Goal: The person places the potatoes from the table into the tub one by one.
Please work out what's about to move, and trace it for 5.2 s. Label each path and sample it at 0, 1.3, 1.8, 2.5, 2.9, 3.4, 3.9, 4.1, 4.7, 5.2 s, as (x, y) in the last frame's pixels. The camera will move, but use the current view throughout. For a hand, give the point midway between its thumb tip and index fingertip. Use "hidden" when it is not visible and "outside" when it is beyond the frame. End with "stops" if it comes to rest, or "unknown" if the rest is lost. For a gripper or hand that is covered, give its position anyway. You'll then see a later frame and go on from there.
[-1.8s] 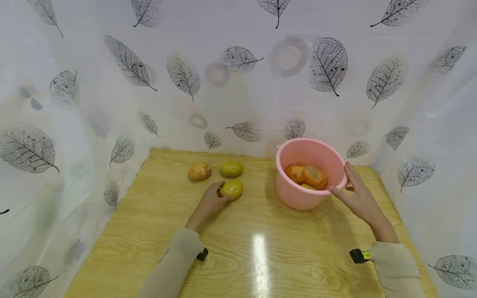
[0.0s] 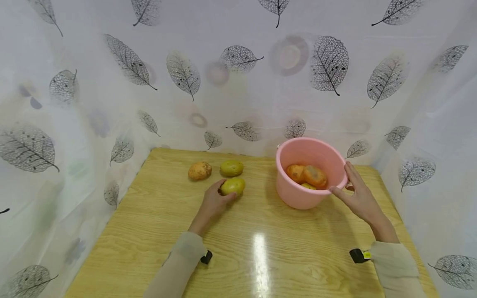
smooth yellow-green potato: (233, 187) (224, 160) (219, 150) (233, 149) (252, 148) (271, 149) (287, 154) (290, 154) (293, 162) (288, 174)
left hand: (231, 186) (222, 159) (216, 151) (230, 149) (250, 148) (270, 149) (288, 155) (291, 155) (292, 158) (285, 155)

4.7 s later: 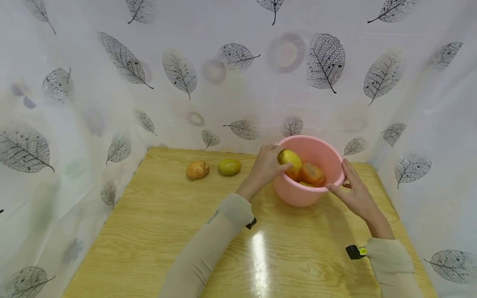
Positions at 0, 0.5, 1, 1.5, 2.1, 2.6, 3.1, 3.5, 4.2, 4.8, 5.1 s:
smooth yellow-green potato: (290, 161) (285, 172) stops
left hand: (290, 156) (282, 153) (262, 153) (231, 149) (200, 150) (188, 153) (185, 158) (187, 162) (192, 167) stops

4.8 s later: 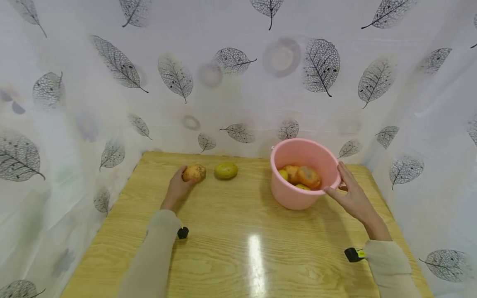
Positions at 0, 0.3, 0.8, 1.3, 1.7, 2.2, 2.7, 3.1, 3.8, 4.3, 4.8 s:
blotchy orange-brown potato: (195, 174) (194, 173) (193, 174) (190, 173) (190, 171) (185, 167) (183, 164) (182, 163) (191, 160) (204, 159) (218, 157)
left hand: (189, 172) (190, 173) (189, 174) (186, 173) (185, 171) (182, 168) (179, 165) (179, 163) (187, 161) (201, 159) (214, 156)

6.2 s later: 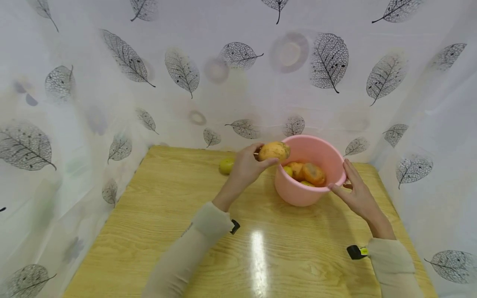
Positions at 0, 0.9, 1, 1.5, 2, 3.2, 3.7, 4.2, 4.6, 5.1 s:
blotchy orange-brown potato: (274, 152) (303, 163) (305, 163) (300, 180) stops
left hand: (271, 152) (302, 162) (304, 162) (301, 164) (282, 155) (233, 154) (227, 159) (226, 162) stops

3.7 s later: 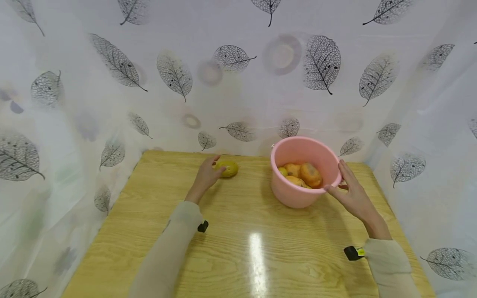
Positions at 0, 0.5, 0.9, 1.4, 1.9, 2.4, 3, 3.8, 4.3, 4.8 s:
left hand: (222, 162) (221, 165) (222, 167) (223, 168) (225, 168) (227, 168) (229, 170) (227, 170) (225, 168) (222, 161)

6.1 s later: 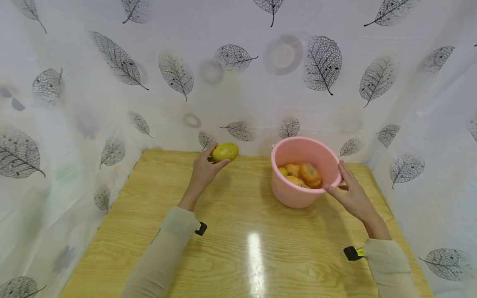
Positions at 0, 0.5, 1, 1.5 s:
smooth yellow-green potato: (225, 152) (233, 149) (253, 147) (273, 147)
left hand: (222, 152) (230, 149) (250, 146) (272, 147)

